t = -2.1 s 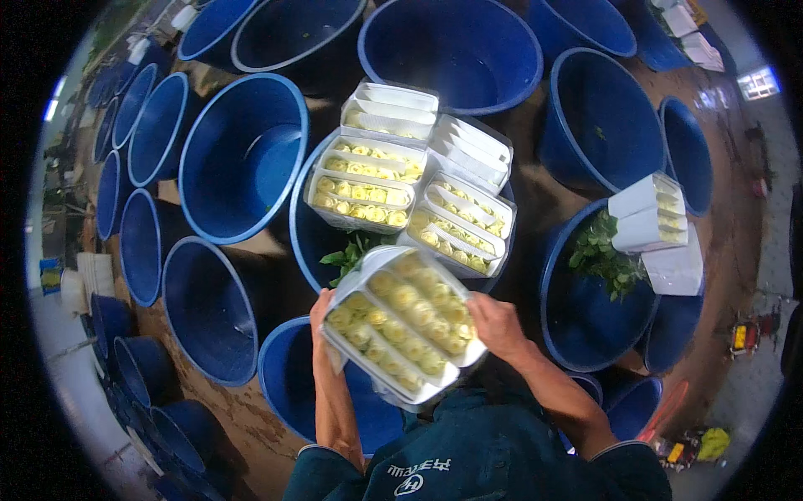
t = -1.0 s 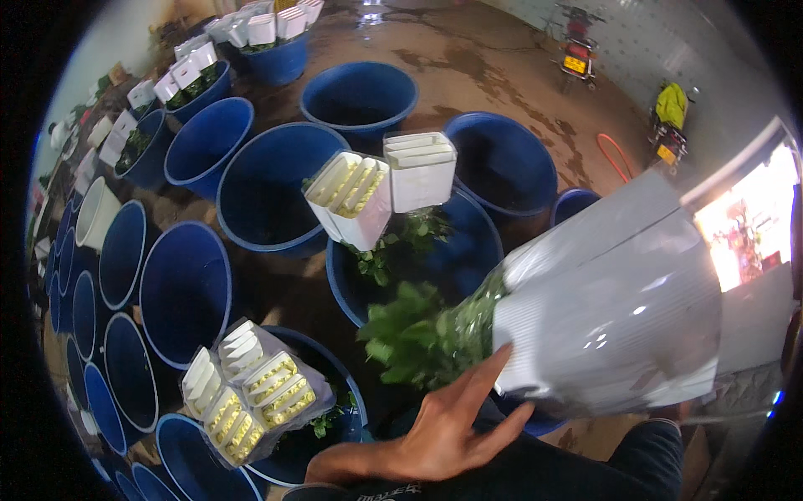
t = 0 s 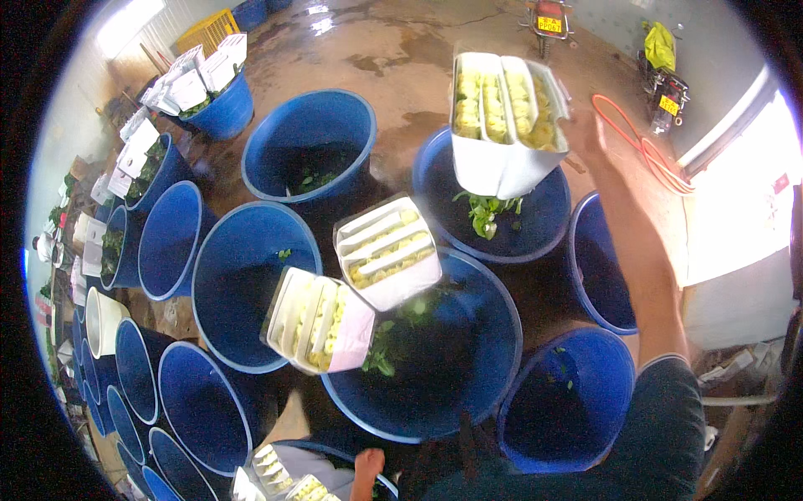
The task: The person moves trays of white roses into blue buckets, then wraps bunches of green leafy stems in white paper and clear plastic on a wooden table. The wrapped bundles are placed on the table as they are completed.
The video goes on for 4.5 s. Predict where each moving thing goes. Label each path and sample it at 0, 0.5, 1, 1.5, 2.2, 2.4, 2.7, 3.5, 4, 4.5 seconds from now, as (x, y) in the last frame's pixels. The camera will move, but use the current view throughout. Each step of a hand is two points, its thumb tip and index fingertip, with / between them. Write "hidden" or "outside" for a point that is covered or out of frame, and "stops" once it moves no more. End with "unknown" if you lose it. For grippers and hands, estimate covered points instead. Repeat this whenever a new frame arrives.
sleeved bundle of white roses: (506, 125) (439, 146) (423, 150) (446, 139) (446, 139) (446, 139) (446, 139) (446, 139) hidden hidden
sleeved bundle of white roses: (311, 490) (311, 490) (311, 490) (311, 490) (311, 490) (311, 490) (318, 484) outside outside outside
left hand: (385, 452)/(380, 460) (369, 437)/(375, 442) (372, 445)/(377, 447) (425, 447)/(429, 447) (367, 489)/(372, 484) (340, 500)/(347, 494) (342, 490)/(345, 492) outside outside outside
right hand: (559, 121)/(561, 122) (475, 142)/(476, 143) (457, 143)/(462, 144) (508, 308)/(507, 309) (381, 437)/(390, 435) (333, 441)/(338, 435) (318, 448)/(317, 439) (348, 477)/(356, 470) (358, 487)/(360, 481) outside

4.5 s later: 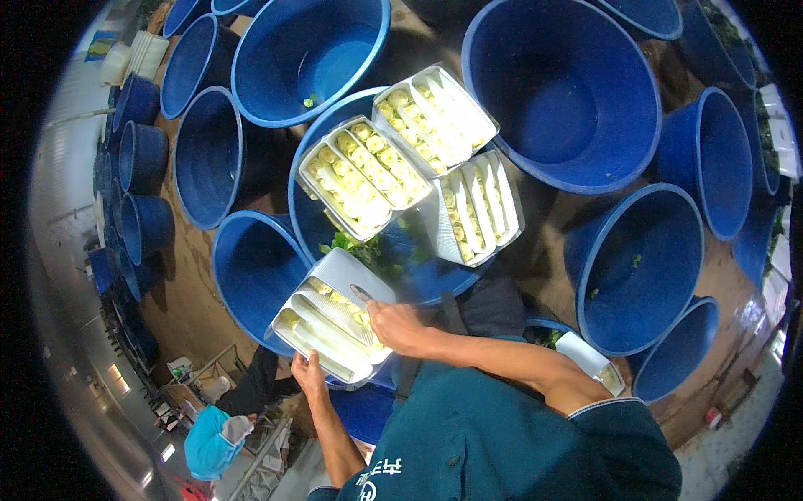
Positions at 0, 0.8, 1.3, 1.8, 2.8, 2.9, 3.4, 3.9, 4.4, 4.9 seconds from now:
sleeved bundle of white roses: (334, 321) (153, 60) (300, 2) (353, 2) (349, 16) stops
sleeved bundle of white roses: (364, 178) (364, 178) (360, 180) (351, 177) (358, 183) (358, 183) (359, 195) stops
left hand: (312, 351)/(309, 341) (251, 304)/(255, 292) (347, 220)/(343, 213) (342, 224)/(340, 218) (348, 222)/(339, 210) (345, 220)/(338, 208) (342, 220)/(337, 214) (343, 212)/(336, 202) (335, 217)/(333, 213) (333, 220)/(331, 216)
right hand: (374, 318)/(377, 311) outside outside/(345, 1) (393, 3)/(399, 8) (490, 95)/(498, 93) (494, 114)/(501, 113) (518, 159)/(520, 169) (490, 199)/(492, 200) (469, 182)/(465, 160) (481, 176)/(487, 158)

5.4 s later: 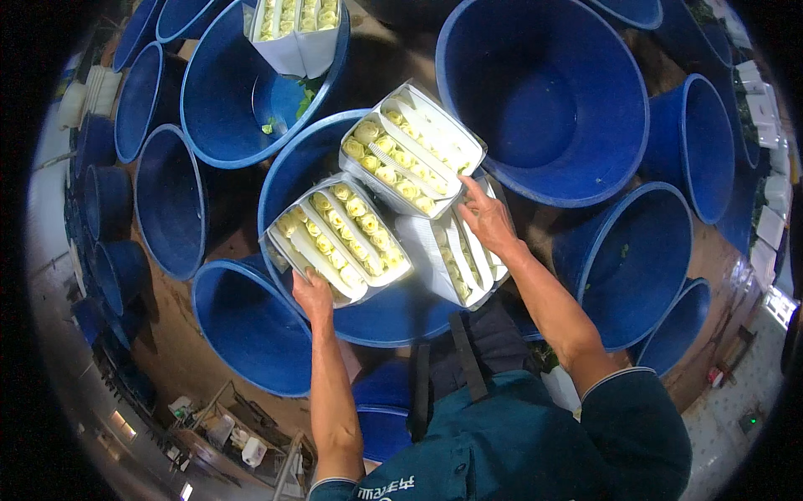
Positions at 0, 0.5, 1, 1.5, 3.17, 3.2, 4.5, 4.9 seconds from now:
sleeved bundle of white roses: (339, 239) (338, 239) (342, 236) (344, 237) (308, 187) (308, 185) (306, 176) (306, 176)
left hand: (308, 269)/(304, 261) (306, 265)/(303, 256) (310, 259)/(307, 251) (311, 259)/(308, 249) (269, 239)/(282, 226) (273, 237)/(286, 223) (357, 321)/(364, 318) (377, 389)/(381, 388)
right hand: (462, 209)/(462, 181) (459, 209)/(448, 195) (457, 209)/(446, 196) (463, 194)/(458, 189) (333, 220)/(334, 216) (332, 219)/(333, 214) (366, 272)/(372, 271) (374, 306)/(378, 304)

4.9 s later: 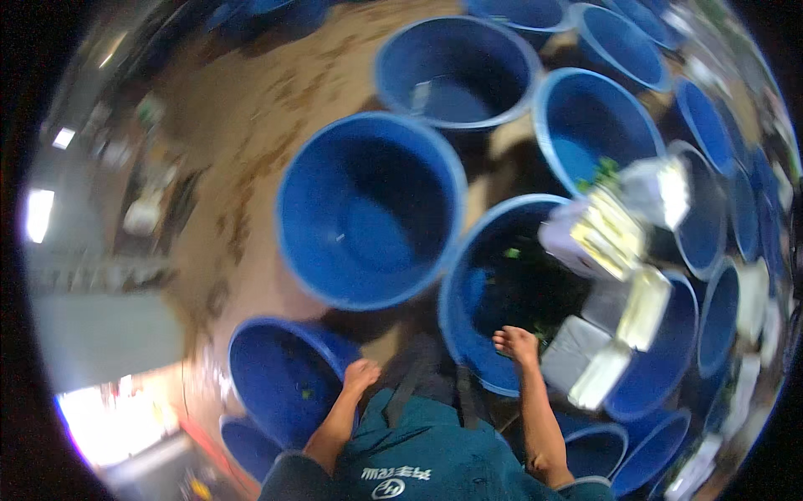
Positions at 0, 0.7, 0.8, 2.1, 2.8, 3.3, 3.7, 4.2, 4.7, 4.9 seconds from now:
left hand: (375, 362)/(377, 366) (279, 300)/(282, 300) (278, 302)/(281, 302) (217, 148)/(220, 153) (277, 54)/(278, 58) outside outside outside outside outside
right hand: (508, 327)/(502, 328) (394, 328)/(390, 331) (387, 320)/(381, 324) (284, 196)/(280, 201) (348, 40)/(343, 45) (396, 32)/(391, 33) outside outside outside outside

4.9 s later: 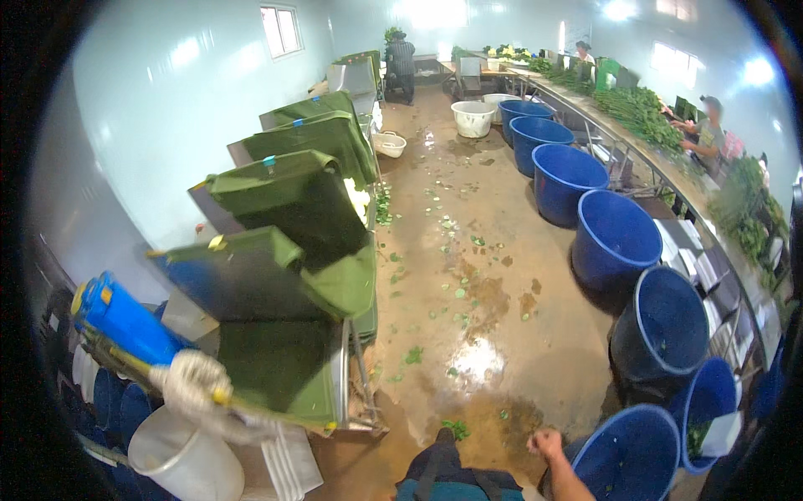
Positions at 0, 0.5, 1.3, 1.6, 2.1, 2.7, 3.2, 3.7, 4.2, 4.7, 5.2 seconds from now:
left hand: (396, 493)/(401, 495) (422, 308)/(425, 310) (422, 157)/(423, 160) (425, 154)/(427, 156) (411, 129)/(413, 132) (407, 107)/(407, 107) (397, 93)/(397, 94) (406, 85)/(406, 86) (404, 76)/(405, 76) (406, 56)/(406, 57) (398, 50)/(396, 51)
right hand: (536, 435)/(532, 442) (541, 352)/(537, 358) (505, 194)/(504, 196) (490, 150)/(489, 152) (449, 107)/(449, 110) (429, 82)/(429, 84) (435, 93)/(434, 93) (434, 82)/(434, 83) (425, 70)/(425, 72) (428, 63)/(428, 64) (416, 58)/(416, 60)

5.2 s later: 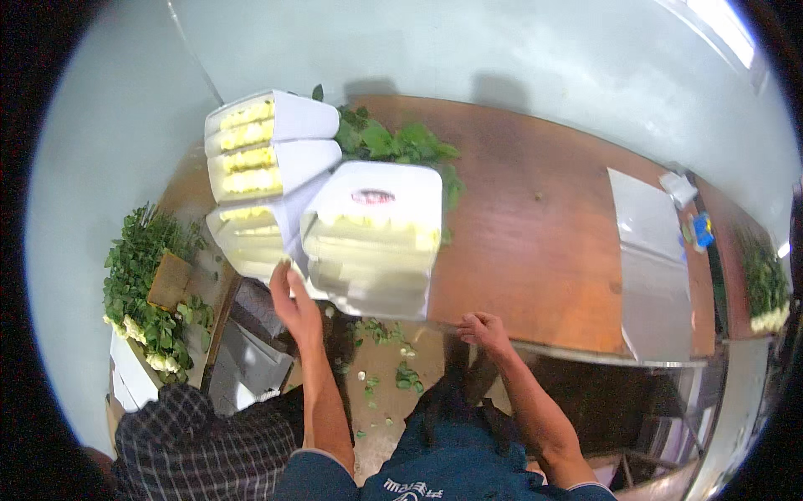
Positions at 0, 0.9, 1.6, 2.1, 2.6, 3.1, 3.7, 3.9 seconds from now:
paper-wrapped rose bunch with red label: (376, 207) (393, 215) (511, 219) (508, 223) (657, 219) (720, 275) (675, 252) (670, 251)
stack of paper-wrapped rose bunches: (373, 283) (382, 326) (470, 327) (457, 275) stops
left hand: (290, 272)/(280, 261) (321, 269)/(300, 260) (406, 272)/(403, 264) (416, 299)/(394, 274) (564, 294)/(539, 265) (667, 309)/(663, 304) (639, 278)/(647, 277) (635, 278)/(643, 278)
right hand: (466, 315)/(461, 318) (449, 254)/(444, 261) (543, 244)/(529, 255) (531, 243)/(517, 258) (672, 236)/(653, 233) (747, 276)/(746, 266) (683, 220)/(680, 225) (673, 217)/(671, 224)

